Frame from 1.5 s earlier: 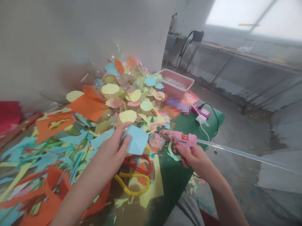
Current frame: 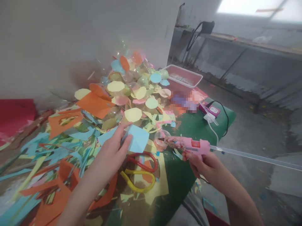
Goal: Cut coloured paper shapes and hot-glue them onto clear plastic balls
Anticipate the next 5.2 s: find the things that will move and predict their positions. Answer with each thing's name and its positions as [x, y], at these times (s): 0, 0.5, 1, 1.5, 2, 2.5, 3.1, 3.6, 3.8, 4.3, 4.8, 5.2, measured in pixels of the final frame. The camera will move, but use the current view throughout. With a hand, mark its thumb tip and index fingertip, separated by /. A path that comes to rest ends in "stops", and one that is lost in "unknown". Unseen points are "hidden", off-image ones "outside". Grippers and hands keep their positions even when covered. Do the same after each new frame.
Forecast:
pink hot glue gun: [192, 146] [187, 146] [186, 147] [197, 152] [205, 154] [203, 152] [207, 150] [201, 142] [201, 141] [201, 140] [201, 141] [210, 142]
right hand: [185, 154]/[193, 170] [183, 154]/[193, 171] [182, 155]/[192, 171] [190, 162]/[198, 176] [198, 162]/[204, 179] [196, 161]/[204, 178] [199, 158]/[205, 175] [192, 148]/[197, 164] [192, 148]/[202, 167] [193, 149]/[204, 168] [194, 149]/[208, 171] [200, 148]/[203, 165]

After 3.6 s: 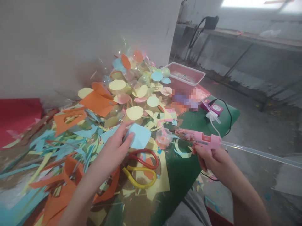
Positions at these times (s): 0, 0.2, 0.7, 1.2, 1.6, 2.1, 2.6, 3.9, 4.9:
pink hot glue gun: [202, 139] [202, 139] [202, 138] [202, 139] [212, 139] [190, 133] hidden [191, 137] [191, 137]
light blue paper piece: [139, 136] [139, 136] [140, 137] [141, 137] [139, 134] [143, 135] [168, 135] [163, 137] [156, 139]
left hand: [135, 132]/[134, 124] [135, 132]/[134, 124] [136, 133]/[135, 124] [136, 132]/[135, 124] [135, 131]/[132, 121] [139, 135]/[136, 128] [162, 133]/[156, 128] [150, 130]/[150, 132] unknown
right hand: [193, 145]/[198, 162] [193, 146]/[203, 164] [194, 146]/[205, 165] [195, 146]/[209, 168] [201, 146]/[205, 162] [194, 138]/[194, 133] [185, 125]/[182, 134] [172, 127]/[179, 137] [151, 152]/[151, 126]

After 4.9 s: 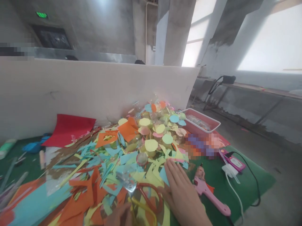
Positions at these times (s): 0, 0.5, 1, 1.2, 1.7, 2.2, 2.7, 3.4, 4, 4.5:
light blue paper piece: [166, 174] [168, 181] [173, 185] [172, 184] [167, 180] [170, 182] [169, 170] [95, 219] outside outside
clear plastic ball: hidden hidden hidden hidden hidden hidden [167, 185] hidden hidden outside
red and yellow scissors: [136, 193] [136, 193] [136, 193] [136, 193] [136, 193] [136, 193] [136, 193] [134, 191] [149, 211] outside
right hand: [159, 186]/[164, 161] [163, 186]/[171, 162] [170, 191]/[177, 169] [171, 192]/[175, 171] [164, 191]/[164, 169] [175, 187]/[176, 165] [230, 218]/[218, 196] [144, 207]/[143, 197] [137, 215]/[148, 202] outside

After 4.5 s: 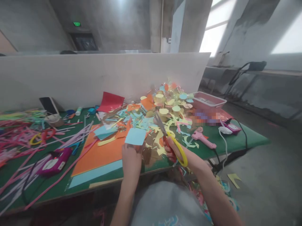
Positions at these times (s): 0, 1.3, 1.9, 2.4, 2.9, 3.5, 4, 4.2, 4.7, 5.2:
red and yellow scissors: [168, 136] [157, 149] [156, 146] [157, 147] [158, 147] stops
right hand: [161, 137]/[167, 147] [153, 150]/[161, 158] [153, 147]/[160, 158] [155, 147]/[160, 158] [155, 151]/[161, 157] [155, 149]/[164, 156] unknown

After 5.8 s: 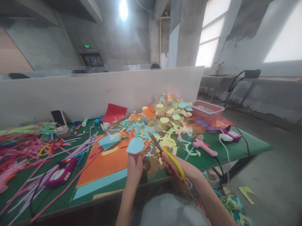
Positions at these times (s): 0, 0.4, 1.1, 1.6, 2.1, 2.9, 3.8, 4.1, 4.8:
light blue paper piece: [135, 146] [134, 145] [138, 144] [139, 144] [140, 144] [136, 144] [145, 145] stops
clear plastic ball: [136, 156] [135, 154] [137, 155] [138, 155] [139, 155] [136, 154] [143, 156] stops
left hand: [140, 153]/[137, 146] [142, 150]/[135, 147] [143, 150]/[137, 145] [142, 150]/[137, 145] [144, 151]/[140, 144] [141, 151]/[136, 146] [147, 154]/[144, 148] stops
right hand: [160, 153]/[165, 164] [160, 151]/[164, 166] [161, 159]/[166, 166] [158, 160]/[165, 167] [158, 156]/[164, 166] unknown

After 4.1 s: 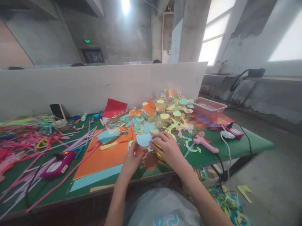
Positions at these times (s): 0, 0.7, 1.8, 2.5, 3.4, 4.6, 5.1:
light blue paper piece: [144, 139] [145, 140] [144, 139] [147, 140] [138, 136] [134, 137] [131, 138]
clear plastic ball: [142, 150] [143, 150] hidden [146, 152] [138, 147] [134, 147] [130, 149]
red and yellow scissors: [159, 146] [159, 146] [159, 146] [159, 146] [159, 143] [165, 141] [158, 151]
right hand: [151, 144]/[150, 144] [151, 144]/[149, 146] [143, 158]/[140, 144] [145, 156]/[141, 142] [168, 140]/[166, 141] [161, 145]/[163, 144] [157, 157]/[161, 166]

